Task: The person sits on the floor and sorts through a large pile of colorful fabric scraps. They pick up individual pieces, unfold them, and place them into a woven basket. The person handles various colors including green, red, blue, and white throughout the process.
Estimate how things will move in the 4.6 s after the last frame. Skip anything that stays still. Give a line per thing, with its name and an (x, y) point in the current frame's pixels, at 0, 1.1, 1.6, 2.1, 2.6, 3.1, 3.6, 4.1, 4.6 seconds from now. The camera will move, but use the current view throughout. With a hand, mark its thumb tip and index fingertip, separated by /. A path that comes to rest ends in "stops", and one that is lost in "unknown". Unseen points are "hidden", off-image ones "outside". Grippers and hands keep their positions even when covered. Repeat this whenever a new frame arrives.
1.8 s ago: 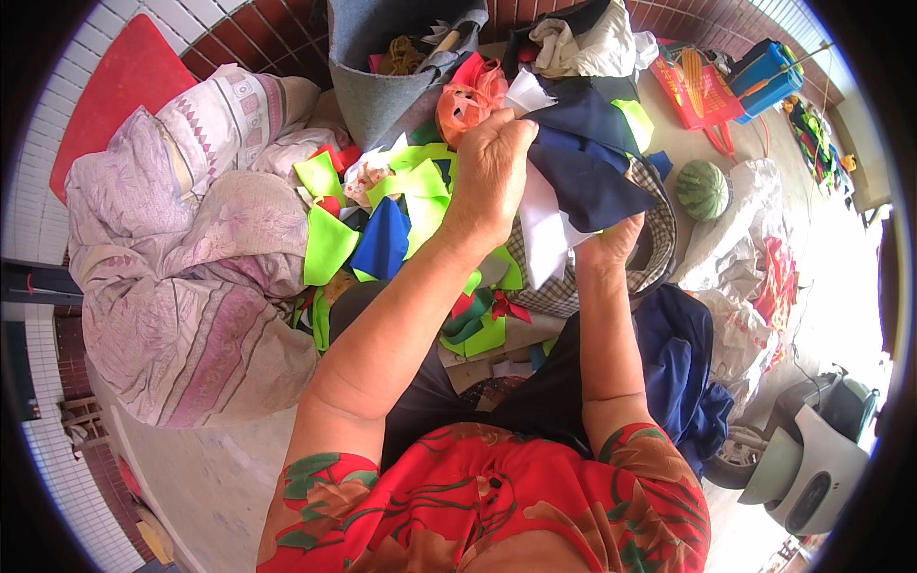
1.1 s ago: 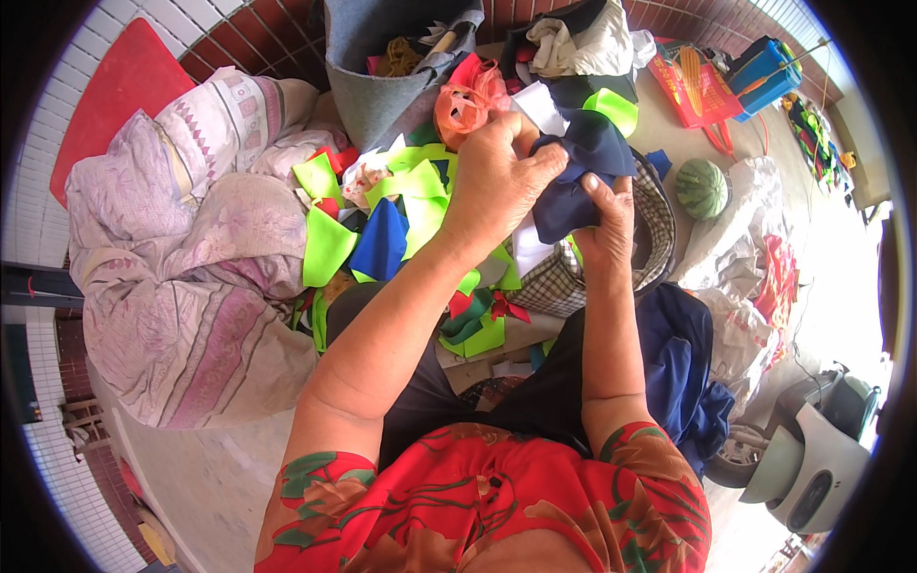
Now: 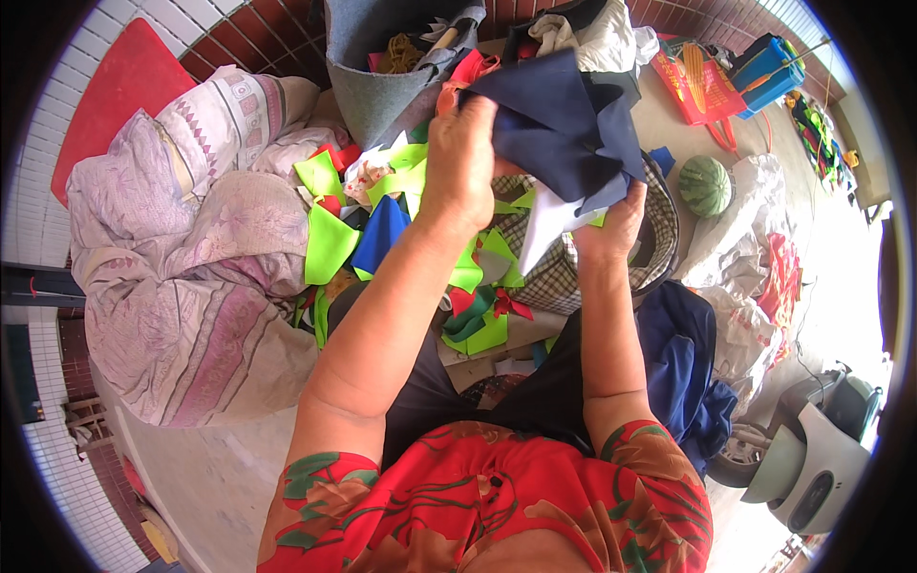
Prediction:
bunch of navy, white and neon green fabric scraps: (562, 136) (530, 123) (546, 160) (596, 177) (581, 185) (569, 173) (546, 161) (371, 189) (356, 211)
left hand: (490, 85)/(511, 84) (417, 56)/(431, 43) (488, 88)/(512, 85) (521, 112)/(535, 112) (595, 186)/(587, 143) (543, 161)/(540, 126) (519, 150)/(521, 114) (355, 150)/(365, 125) (482, 177)/(482, 142)
right hand: (633, 164)/(613, 135) (655, 171)/(632, 138) (610, 161)/(604, 152) (633, 180)/(644, 157) (576, 169)/(603, 120) (588, 157)/(624, 117) (615, 160)/(616, 139) (654, 185)/(652, 182) (594, 203)/(605, 193)

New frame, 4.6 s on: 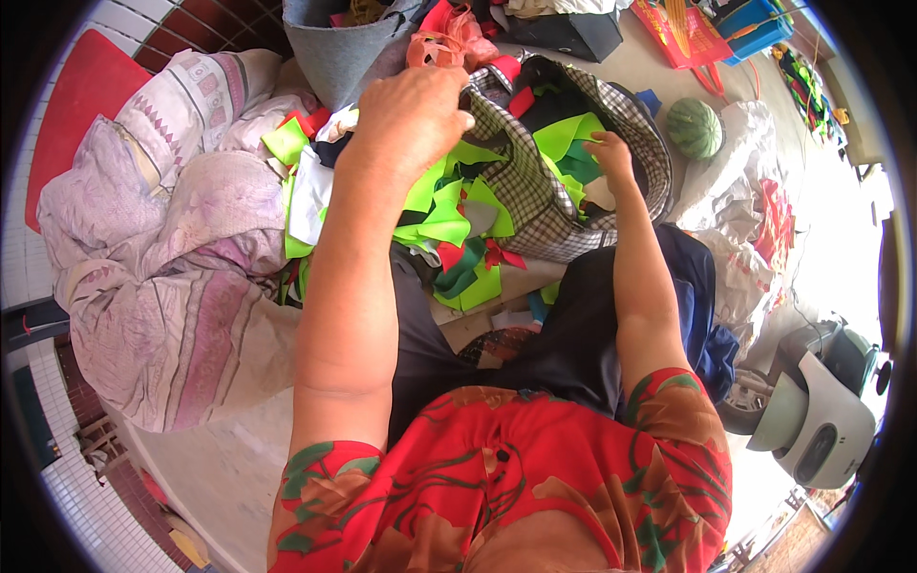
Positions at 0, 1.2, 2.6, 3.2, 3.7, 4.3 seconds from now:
bunch of black, neon green and white fabric scraps: hidden (575, 146) (627, 129) (583, 139) (552, 103) (479, 61)
beige fabric piece: hidden hidden hidden hidden (561, 229) (582, 171)
left hand: (462, 121)/(459, 84) (514, 183)/(515, 166) (574, 171)/(577, 66) (577, 121)/(585, 70) (505, 40)/(510, 21) (425, 11)/outside
right hand: (582, 146)/(593, 136) (574, 172)/(562, 151) (588, 126)/(601, 79) (566, 99)/(568, 77) (590, 100)/(592, 71) (673, 106)/(631, 71)

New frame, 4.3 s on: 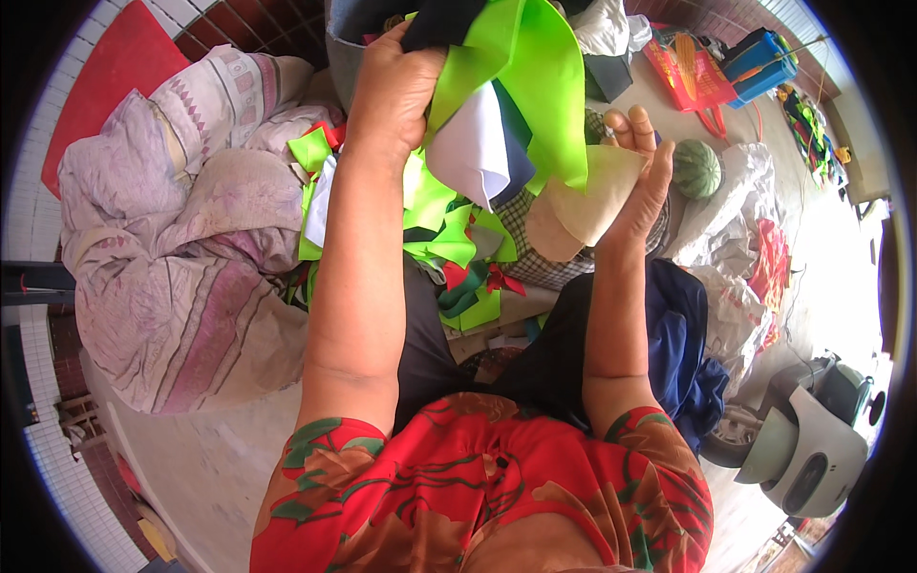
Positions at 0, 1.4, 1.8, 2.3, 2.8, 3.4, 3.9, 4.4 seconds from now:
bunch of black, neon green and white fabric scraps: (504, 93) (597, 170) (598, 178) (594, 184) (554, 141) (582, 139) (459, 94) (379, 183)
beige fabric piece: (585, 198) hidden hidden hidden hidden (565, 214) (564, 190) (574, 185)
left hand: (464, 45)/(462, 22) (554, 99)/(561, 100) (568, 101)/(572, 111) (587, 160)/(584, 124) (544, 107)/(536, 80) (611, 173)/(572, 98) (424, 95)/(420, 69) (565, 206)/(548, 164)
right hand: (667, 141)/(632, 110) (640, 162)/(618, 133) (649, 167)/(626, 138) (636, 164)/(609, 139) (648, 143)/(624, 119) (584, 148)/(591, 130) (616, 128)/(607, 126) (616, 128)/(602, 134)

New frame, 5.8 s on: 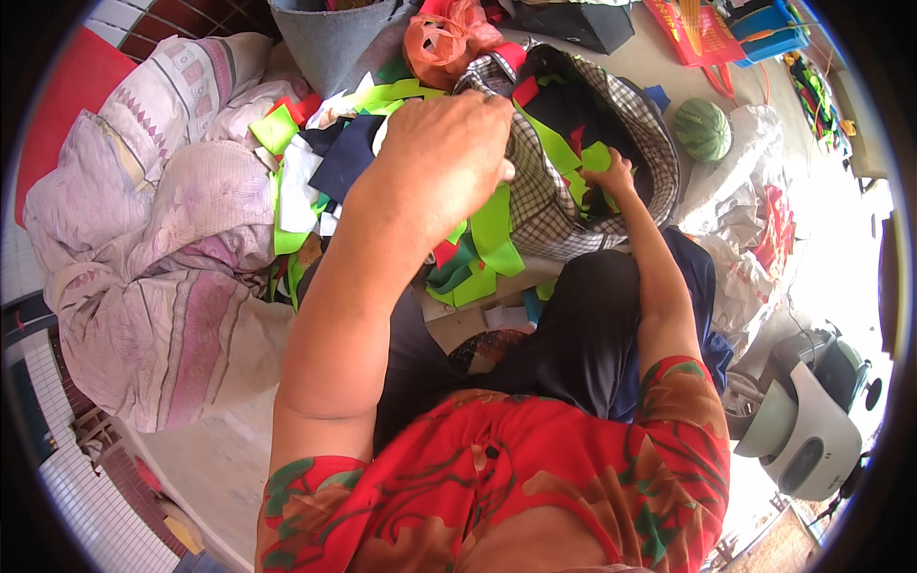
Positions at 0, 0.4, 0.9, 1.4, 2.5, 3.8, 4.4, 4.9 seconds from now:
neon green fabric piece: (595, 158) (600, 168) (596, 167) (642, 104) (522, 30) (529, 51) (433, 80) (415, 81)
crimson fabric piece: (577, 140) (576, 144) (572, 170) (646, 136) (586, 147) (580, 122) (526, 41) (483, 22)
left hand: (498, 166)/(489, 123) (500, 184)/(500, 151) (515, 177)/(506, 144) (527, 168)/(513, 134) (525, 11)/outside (573, 101)/(572, 81) (453, 17)/(455, 7) (417, 2)/(415, 12)
right hand: (582, 174)/(611, 148) (563, 193)/(583, 152) (572, 202)/(577, 191) (655, 119)/(662, 112) (599, 136)/(604, 89) (663, 121)/(633, 86) (685, 135)/(667, 116) (638, 127)/(642, 112)

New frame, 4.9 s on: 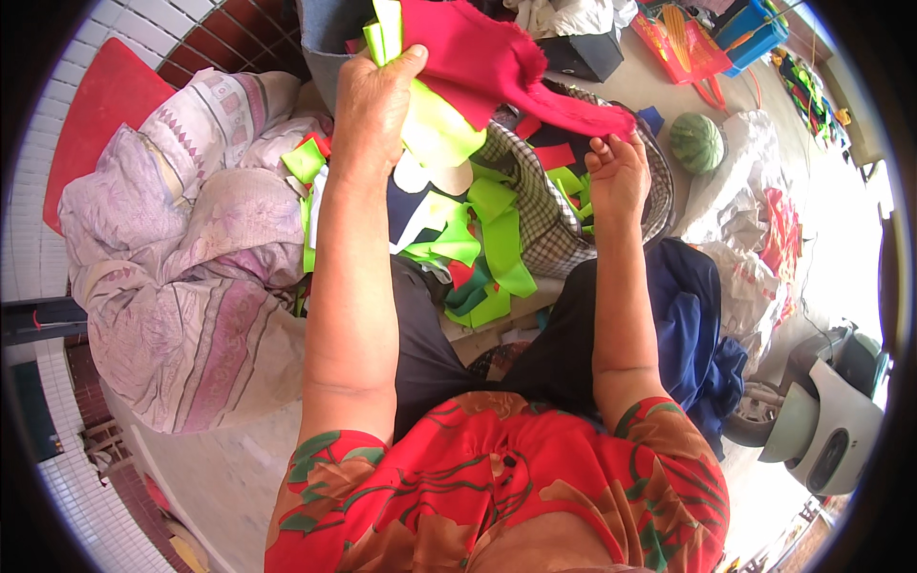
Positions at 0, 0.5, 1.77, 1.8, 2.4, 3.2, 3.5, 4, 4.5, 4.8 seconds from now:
neon green fabric piece: (427, 115) (366, 176) stops
crimson fabric piece: (480, 60) (408, 187) stops
bunch of navy and neon green fabric scraps: hidden hidden (545, 141) (544, 140) (637, 122) (611, 120) (574, 108) (570, 110) (577, 114) (569, 118)
left hand: (423, 47)/(422, 55) (376, 70)/(344, 49) (515, 213)/(515, 183) (515, 211)/(514, 182) (541, 191)/(539, 157) (557, 77)/(592, 100) (545, 82)/(550, 77) (580, 96)/(576, 69) (553, 78)/(569, 71) (561, 118)/(544, 66)
right hand: (620, 137)/(623, 124) (653, 159)/(662, 153) (549, 165)/(561, 163) (548, 164)/(561, 162) (663, 123)/(659, 118) (652, 121)/(624, 93) (596, 117)/(613, 94) (541, 159)/(601, 86) (630, 124)/(592, 102) (619, 129)/(583, 105)

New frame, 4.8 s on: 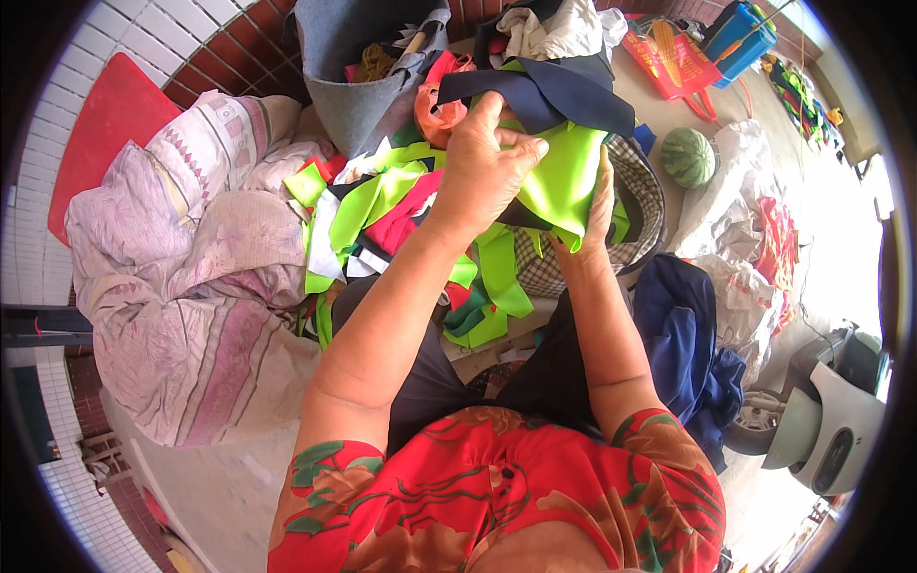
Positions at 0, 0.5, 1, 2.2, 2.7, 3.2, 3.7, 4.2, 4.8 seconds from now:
bunch of navy and neon green fabric scraps: (556, 143) (534, 162) (549, 163) (510, 152) (540, 137) (519, 154) (522, 148) (508, 154) (391, 201)
left hand: (547, 145)/(531, 95) (481, 111)/(442, 40) (478, 162)/(502, 109) (419, 75)/(425, 76) (535, 153)/(512, 93) (466, 116)/(469, 99) (469, 116)/(473, 103) (517, 152)/(512, 114) (372, 130)/(358, 102)
right hand: (605, 152)/(571, 130) (587, 150)/(550, 131) (597, 142)/(560, 122) (595, 147)/(554, 127) (571, 159)/(529, 147) (606, 146)/(570, 112) (615, 149)/(578, 117) (557, 186)/(529, 124) (634, 151)/(632, 140)

